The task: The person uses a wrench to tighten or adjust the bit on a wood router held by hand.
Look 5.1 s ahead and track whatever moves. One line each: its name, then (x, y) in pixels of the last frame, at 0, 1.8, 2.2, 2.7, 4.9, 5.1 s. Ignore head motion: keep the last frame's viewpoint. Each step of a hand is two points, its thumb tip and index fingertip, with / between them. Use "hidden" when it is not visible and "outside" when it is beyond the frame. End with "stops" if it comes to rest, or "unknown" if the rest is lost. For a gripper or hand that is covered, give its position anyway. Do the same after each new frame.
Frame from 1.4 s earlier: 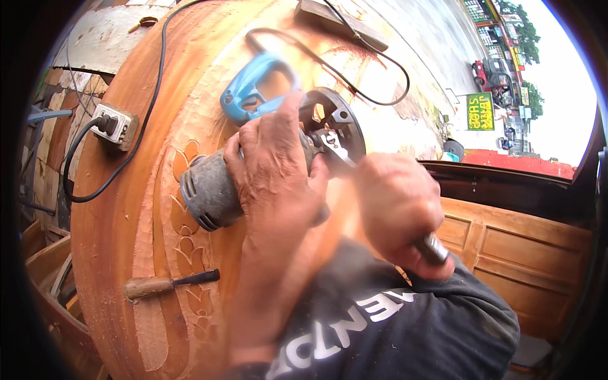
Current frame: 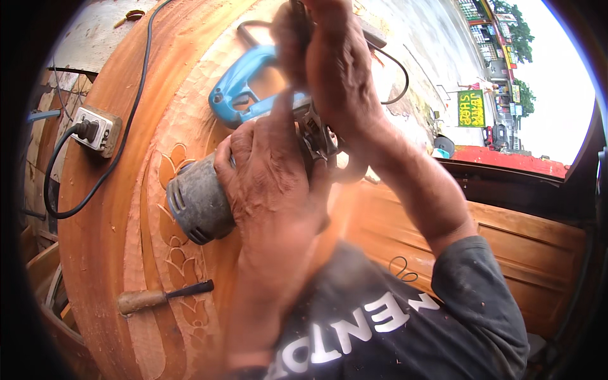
adjustable steel wrench: (309, 76) (384, 201) (373, 175) (340, 63) (411, 283) (399, 269)
left hand: (317, 160)/(293, 86) (311, 162)/(274, 65) (315, 163)/(275, 66) (312, 162)/(273, 68) (302, 158)/(279, 69) (299, 154)/(274, 69)
right hand: outside/(292, 39) (471, 297)/(392, 245) (476, 247)/(373, 195) outside/(323, 63) (429, 304)/(422, 289) (419, 308)/(417, 284)

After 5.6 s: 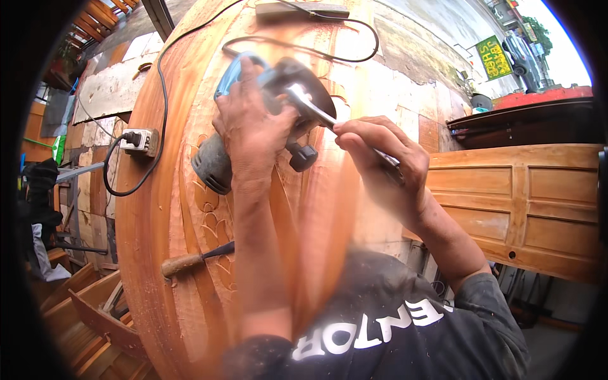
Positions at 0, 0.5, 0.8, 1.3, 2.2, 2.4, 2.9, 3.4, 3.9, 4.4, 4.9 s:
blue and grey wood router: (258, 126) (256, 127) (252, 127) (250, 128) (254, 126) (253, 128) (253, 127) (257, 122) (251, 126) (250, 126) (248, 132)
adjustable steel wrench: (342, 130) (314, 119) (311, 116) (306, 120) (281, 60) (276, 56) (250, 61) (259, 61) (286, 107) (282, 86) (257, 61)
left hand: (290, 104)/(245, 59) (291, 110)/(248, 62) (288, 108)/(249, 60) (290, 108)/(252, 61) (291, 109)/(256, 63) (293, 111)/(257, 69) (289, 115)/(260, 73) (285, 113)/(239, 60) (290, 110)/(247, 59) stops
right hand: (340, 142)/(343, 132) (306, 124)/(314, 119) (302, 119)/(310, 113) (309, 127)/(311, 119) (249, 60)/(284, 61) (244, 40)/(265, 44) (208, 4)/(227, 40) outside/(284, 42) (343, 153)/(323, 157) (352, 75)/(318, 110) (255, 1)/(260, 39)

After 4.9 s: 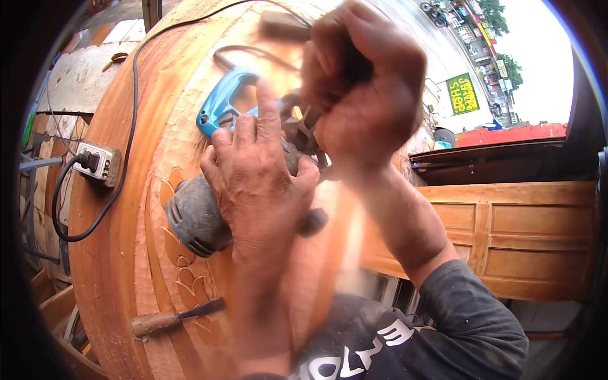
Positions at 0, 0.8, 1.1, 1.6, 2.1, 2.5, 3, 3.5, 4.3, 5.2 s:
blue and grey wood router: (255, 176) (263, 170) (255, 174) (259, 172) (262, 168) (262, 167) (242, 172) (283, 168) (283, 168) (266, 164)
adjustable steel wrench: (325, 103) (311, 109) (360, 173) (347, 161) (354, 152) (345, 135) (414, 169) (415, 153) (430, 209) (396, 133)
left hand: (303, 157)/(272, 84) (304, 160)/(269, 86) (302, 155)/(269, 82) (303, 154)/(271, 79) (307, 154)/(277, 79) (305, 154)/(275, 78) (292, 162)/(262, 79) (371, 181)/(311, 118) (357, 192)/(329, 154) (310, 146)/(269, 88)
right hand: (360, 17)/(337, 71) (309, 51)/(316, 78) (508, 231)/(426, 233) (452, 211)/(386, 215) (488, 196)/(404, 199) (422, 119)/(383, 154) (540, 180)/(520, 201) (483, 144)/(478, 159) (414, 219)/(405, 206) (360, 142)/(381, 132)

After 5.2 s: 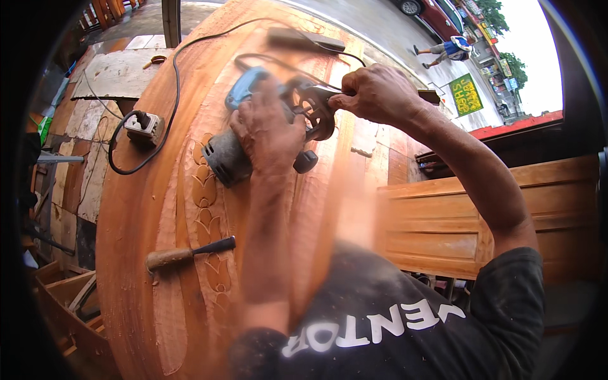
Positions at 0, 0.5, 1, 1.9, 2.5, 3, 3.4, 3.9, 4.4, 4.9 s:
adjustable steel wrench: (359, 97) (360, 123) (349, 159) (343, 159) (376, 169) (396, 141) (380, 134) (354, 122) (334, 124) (330, 113)
left hand: (300, 116)/(268, 77) (302, 116)/(296, 96) (328, 155)/(325, 136) (303, 141)/(313, 131) (309, 150)/(318, 137) (297, 113)/(287, 103) (293, 116)/(277, 96) (294, 118)/(277, 85) (297, 118)/(279, 84) (299, 119)/(284, 84)
right hand: (331, 104)/(350, 99) (349, 124)/(342, 132) (337, 157)/(331, 165) (327, 155)/(319, 160) (392, 197)/(387, 147) (421, 141)/(396, 134) (386, 131)/(367, 126) (344, 125)/(340, 115) (326, 128)/(323, 116) (321, 117)/(318, 110)

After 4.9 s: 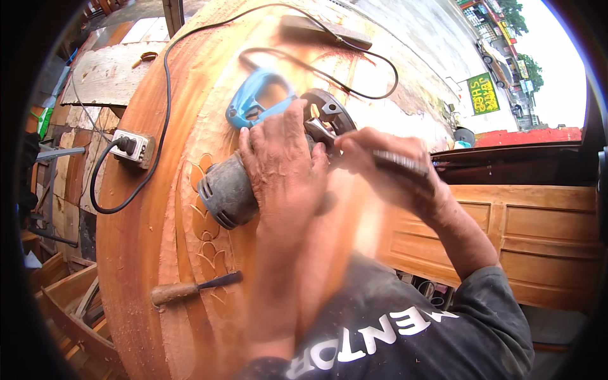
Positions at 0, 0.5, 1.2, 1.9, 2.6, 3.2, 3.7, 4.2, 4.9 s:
adjustable steel wrench: (359, 151) (319, 84) (384, 193) (365, 187) (354, 140) (308, 84) (324, 76) (369, 179) (362, 139)
left hand: (317, 145)/(301, 101) (311, 145)/(294, 96) (316, 145)/(296, 87) (313, 145)/(294, 88) (315, 146)/(294, 89) (312, 145)/(285, 89) (316, 142)/(269, 79) (316, 146)/(269, 80) (316, 145)/(277, 81)
right hand: (348, 155)/(344, 145) (301, 83)/(319, 96) (379, 186)/(379, 182) (352, 187)/(355, 178) (327, 138)/(342, 135) (288, 93)/(312, 98) (290, 75)/(319, 79) (356, 174)/(361, 172) (340, 133)/(352, 135)

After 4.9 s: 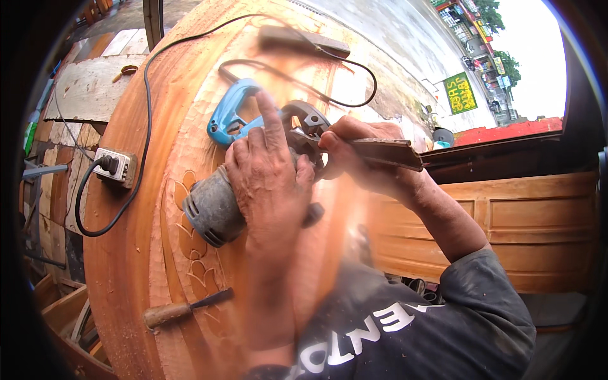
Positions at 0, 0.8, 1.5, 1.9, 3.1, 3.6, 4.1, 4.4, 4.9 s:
adjustable steel wrench: (347, 149) (289, 92) (358, 186) (354, 189) (334, 140) (344, 150) (345, 155) (334, 122) (302, 97)
right hand: (325, 144)/(336, 146) (261, 98)/(285, 101) (344, 182)/(349, 180) (338, 186)/(344, 184) (298, 134)/(319, 136) (312, 147)/(329, 146) (317, 151)/(329, 150) (302, 123)/(314, 124) (274, 94)/(298, 101)

